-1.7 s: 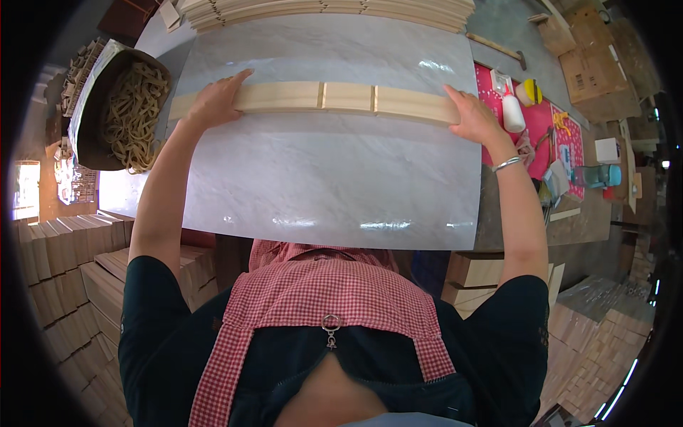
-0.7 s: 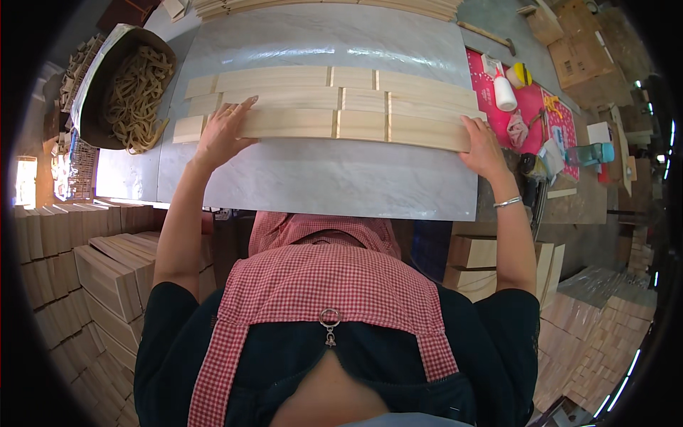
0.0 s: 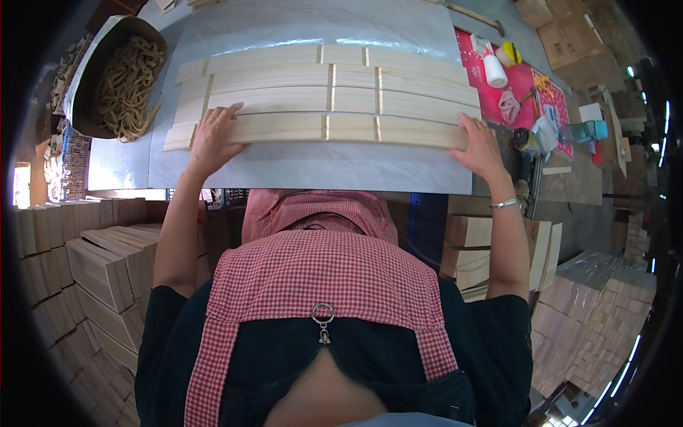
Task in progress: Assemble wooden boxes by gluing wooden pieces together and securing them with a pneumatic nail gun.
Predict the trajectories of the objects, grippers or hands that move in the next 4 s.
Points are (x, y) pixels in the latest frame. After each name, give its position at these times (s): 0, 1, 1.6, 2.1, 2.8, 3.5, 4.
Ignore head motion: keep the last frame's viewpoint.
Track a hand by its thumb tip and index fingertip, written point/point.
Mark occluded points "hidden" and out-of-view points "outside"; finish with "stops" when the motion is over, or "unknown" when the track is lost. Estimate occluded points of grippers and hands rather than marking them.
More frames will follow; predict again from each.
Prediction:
grooved wooden plank: (313, 127) (309, 155) stops
left hand: (240, 144)/(241, 105) (223, 171)/(196, 140) (208, 172)/(174, 144) (208, 174)/(175, 143) (201, 159)/(174, 137) (201, 73)/(183, 75) (208, 72)/(185, 74)
right hand: (456, 152)/(459, 119) (461, 181)/(481, 159) (470, 168)/(489, 150) (473, 168)/(489, 151) (483, 157)/(491, 139) (467, 88)/(472, 93) (468, 86)/(476, 94)

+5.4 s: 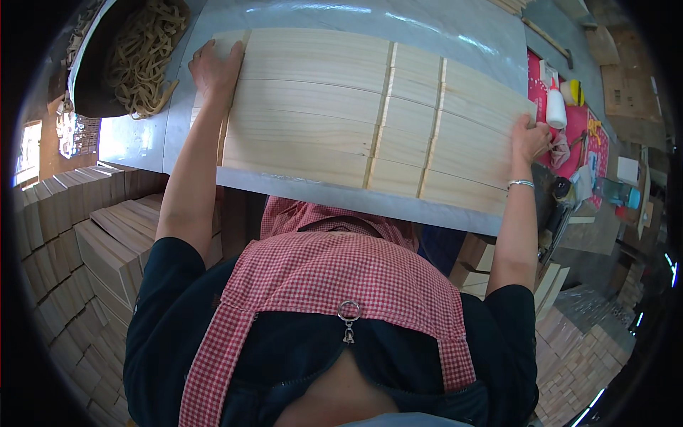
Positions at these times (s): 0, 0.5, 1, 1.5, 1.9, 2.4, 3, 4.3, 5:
grooved wooden plank: (370, 51) (371, 48) (373, 45) (373, 45) (373, 45) (373, 45) (375, 45) (379, 21) (379, 21)
grooved wooden plank: (367, 78) (367, 78) (367, 78) (367, 78) (367, 78) (367, 78) (370, 71) (376, 44) (376, 44)
grooved wooden plank: (362, 107) (362, 107) (362, 107) (362, 107) (362, 107) (362, 107) (363, 99) (370, 70) (370, 70)
grooved wooden plank: (355, 137) (355, 137) (355, 137) (355, 137) (355, 137) (355, 137) (356, 129) (364, 100) (364, 100)
grooved wooden plank: (349, 169) (349, 169) (349, 169) (350, 166) (349, 165) (351, 158) (349, 161) (360, 131) (360, 131)
left hand: (238, 45)/(213, 43) (238, 44)/(215, 43) (218, 74)/(197, 63) (214, 159)/(192, 123) (214, 160)/(192, 125) (220, 149)/(199, 115) (269, 163)/(262, 124) (208, 71)/(198, 67) (280, 77)/(282, 74)
right hand: (526, 113)/(534, 125) (527, 111)/(534, 121) (533, 148)/(540, 142) (510, 201)/(520, 193) (511, 199)/(519, 190) (512, 197)/(521, 188) (478, 205)/(494, 184) (533, 118)/(539, 115) (556, 107)/(560, 121)

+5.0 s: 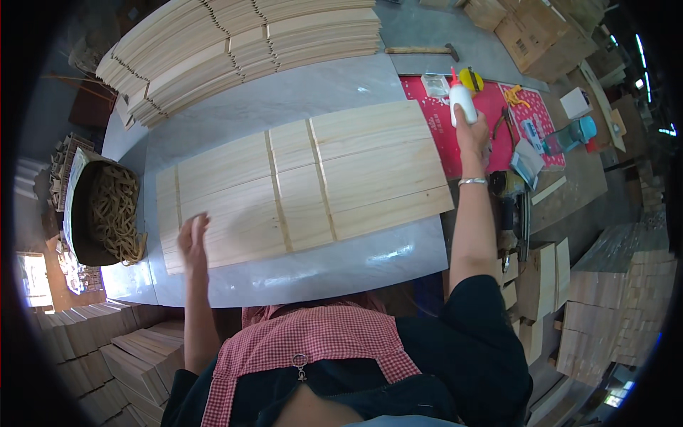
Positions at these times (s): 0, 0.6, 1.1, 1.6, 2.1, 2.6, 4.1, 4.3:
white glue bottle with red nozzle: (462, 104) (361, 176) (370, 179) (385, 202) (401, 202) (425, 181) (447, 113) (448, 110)
pink rag: (488, 152) (464, 145) (428, 137) (481, 149) stops
left hand: (203, 222)/(207, 217) (374, 180)/(364, 162) (385, 195)/(370, 170) (391, 216)/(385, 189) (396, 199)/(409, 183) (422, 187)/(423, 171) unknown
right hand: (451, 108)/(467, 117) (443, 144)/(456, 123) (418, 130)/(416, 117) (483, 138)/(494, 129) (505, 210)/(517, 199) (439, 196)/(427, 183) (453, 104)/(457, 115) (453, 103)/(457, 113)

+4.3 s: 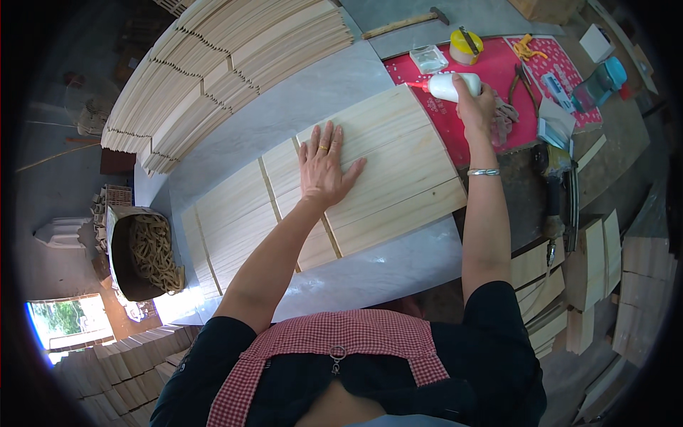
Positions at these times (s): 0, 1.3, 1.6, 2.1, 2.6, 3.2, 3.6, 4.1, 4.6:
white glue bottle with red nozzle: (452, 86) (496, 157) (510, 187) (507, 169) (454, 95) (477, 118) (494, 145) (515, 187) (460, 180)
right hand: (456, 76)/(468, 86) (504, 151)/(511, 153) (518, 181)/(524, 181) (520, 162)/(518, 164) (461, 82)/(470, 98) (485, 105)/(492, 112) (502, 136)/(506, 142) (524, 177)/(527, 181) (472, 172)/(470, 167)

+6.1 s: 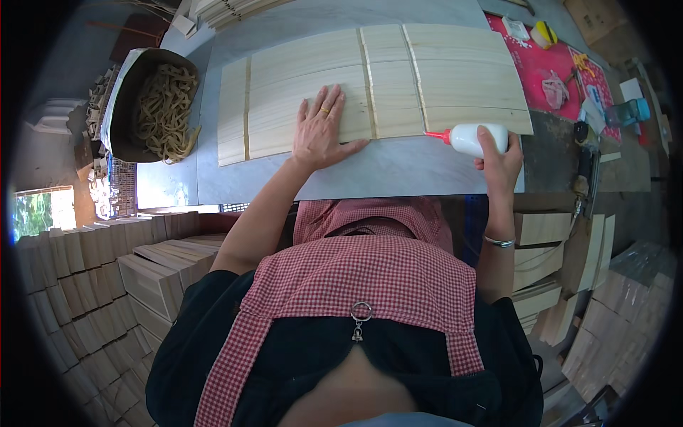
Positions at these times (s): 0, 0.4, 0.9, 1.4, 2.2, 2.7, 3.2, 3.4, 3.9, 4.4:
white glue bottle with red nozzle: (476, 139) (435, 67) (404, 39) (429, 123) (309, 54) (288, 51) (289, 92) (287, 111) (291, 142) (510, 63)
left hand: (363, 141)/(339, 94) (356, 149)/(332, 98) (337, 153)/(313, 107) (335, 148)/(312, 104) (244, 86)/(237, 73) (246, 89)/(243, 75) (244, 108)/(241, 93) (246, 110)/(243, 94) (249, 101)/(248, 86) (240, 126)/(232, 108)
right hand: (483, 128)/(494, 134) (446, 54)/(451, 67) (406, 29)/(423, 41) (431, 111)/(446, 117) (307, 44)/(325, 48) (281, 45)/(305, 46) (279, 88)/(305, 83) (278, 108)/(304, 98) (283, 135)/(305, 126) (517, 73)/(527, 73)

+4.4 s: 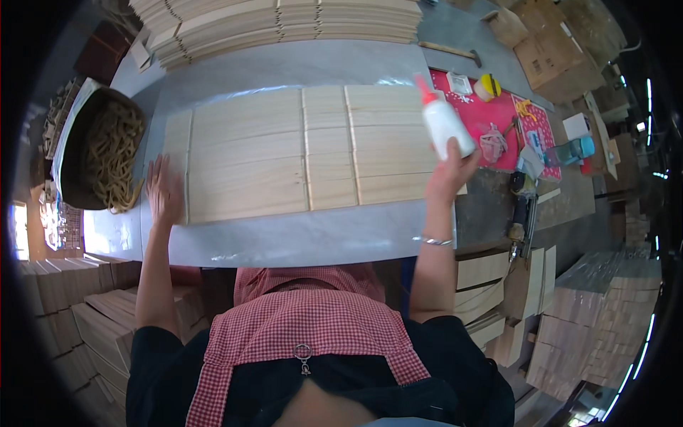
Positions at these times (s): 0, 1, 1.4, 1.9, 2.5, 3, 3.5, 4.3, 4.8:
grooved wooden plank: (288, 100) (285, 98) (286, 77) stops
grooved wooden plank: (289, 122) (285, 119) (286, 95) stops
grooved wooden plank: (290, 145) (286, 142) (287, 114) stops
grooved wooden plank: (291, 171) (288, 167) (286, 134) stops
grooved wooden plank: (293, 200) (290, 195) (287, 158) (295, 183) (284, 148) (276, 186) (279, 191) (281, 189) (293, 180)
white glue bottle with red nozzle: (446, 127) (479, 111) stops
left hand: (181, 181)/(174, 161) (231, 217)/(221, 180) (233, 181)/(226, 152) (174, 206)/(175, 197) (222, 194)/(224, 187) (241, 185)/(236, 177) (254, 191)/(245, 182) (249, 200)/(242, 178) (241, 253)/(232, 190)
right hand: (452, 137)/(463, 134) (416, 198)/(415, 170) (416, 167)/(412, 146) (441, 174)/(439, 160) (385, 165)/(385, 157) (302, 223)/(310, 217) (299, 231)/(305, 225) (314, 227)/(313, 209) (376, 214)/(389, 157)

